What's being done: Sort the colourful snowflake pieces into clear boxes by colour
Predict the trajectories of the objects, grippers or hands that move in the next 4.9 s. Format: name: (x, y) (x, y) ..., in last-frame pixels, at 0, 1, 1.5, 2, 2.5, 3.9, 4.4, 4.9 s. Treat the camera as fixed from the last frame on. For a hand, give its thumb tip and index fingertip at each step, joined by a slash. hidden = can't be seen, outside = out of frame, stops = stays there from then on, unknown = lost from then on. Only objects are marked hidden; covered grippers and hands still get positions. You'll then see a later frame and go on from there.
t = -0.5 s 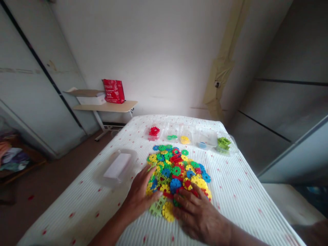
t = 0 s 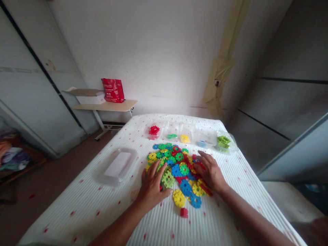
light green lattice pieces: (168, 179) (166, 177) (165, 180) (161, 177) (160, 171) (159, 165) (194, 147) (224, 140)
left hand: (167, 188)/(166, 165) (161, 184)/(162, 177) (151, 175)/(156, 173) (147, 174)/(153, 171) (145, 173)/(150, 169) stops
right hand: (197, 165)/(195, 158) (201, 171)/(199, 169) (182, 183)/(176, 175) (172, 188)/(167, 175) (162, 176)/(161, 166) (162, 167)/(161, 162) (197, 150)/(197, 147) (228, 138)/(231, 137)

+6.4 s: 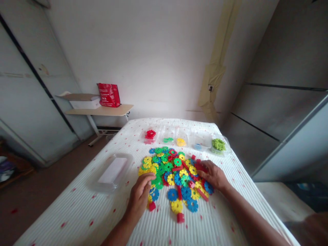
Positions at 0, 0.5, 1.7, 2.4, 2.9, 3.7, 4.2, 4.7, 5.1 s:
red snowflake piece: (200, 167) (209, 179) (158, 170) (162, 169) (163, 169) (150, 134) (150, 133) (150, 133) hidden
left hand: (149, 183)/(155, 179) (145, 180)/(150, 177) (152, 181)/(155, 172) (161, 175)/(160, 167) (156, 177)/(164, 162) (149, 141)/(150, 131) (147, 139)/(148, 132) (153, 165)/(154, 159) (150, 165)/(154, 160)
right hand: (198, 171)/(199, 165) (211, 183)/(206, 172) (199, 166)/(197, 167) (204, 166)/(202, 167) (203, 166)/(202, 167) (202, 166)/(201, 167) (203, 166)/(201, 168) (202, 166)/(200, 167) (206, 163)/(204, 162)

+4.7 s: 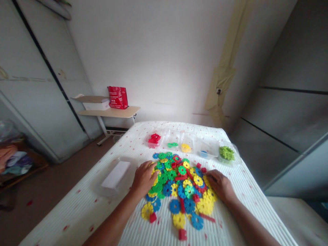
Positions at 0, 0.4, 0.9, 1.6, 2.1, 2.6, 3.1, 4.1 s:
red snowflake piece: hidden hidden hidden hidden (179, 178) (176, 180) (177, 180) (156, 138)
left hand: (156, 171)/(158, 164) (154, 171)/(157, 166) (157, 174)/(162, 170) (150, 172)/(158, 170) (152, 175)/(160, 171) (151, 175)/(159, 172) (151, 174)/(158, 172) (148, 173)/(154, 170)
right hand: (209, 177)/(206, 177) (213, 173)/(210, 172) (201, 173)/(198, 166) (201, 167)/(196, 163) (193, 164)/(190, 165) (181, 184)/(179, 184) (181, 181)/(179, 181) (161, 134)/(157, 129)

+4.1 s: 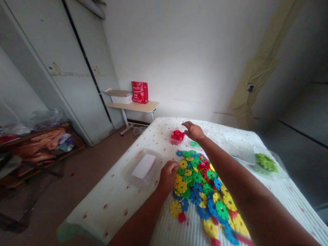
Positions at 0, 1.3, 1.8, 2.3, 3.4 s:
red snowflake piece: hidden (205, 168) (205, 167) (208, 167) (200, 158)
right hand: (186, 131)/(182, 125) (211, 169)/(207, 166) (209, 174)/(207, 171) (215, 171)/(212, 169) (202, 161)/(197, 159)

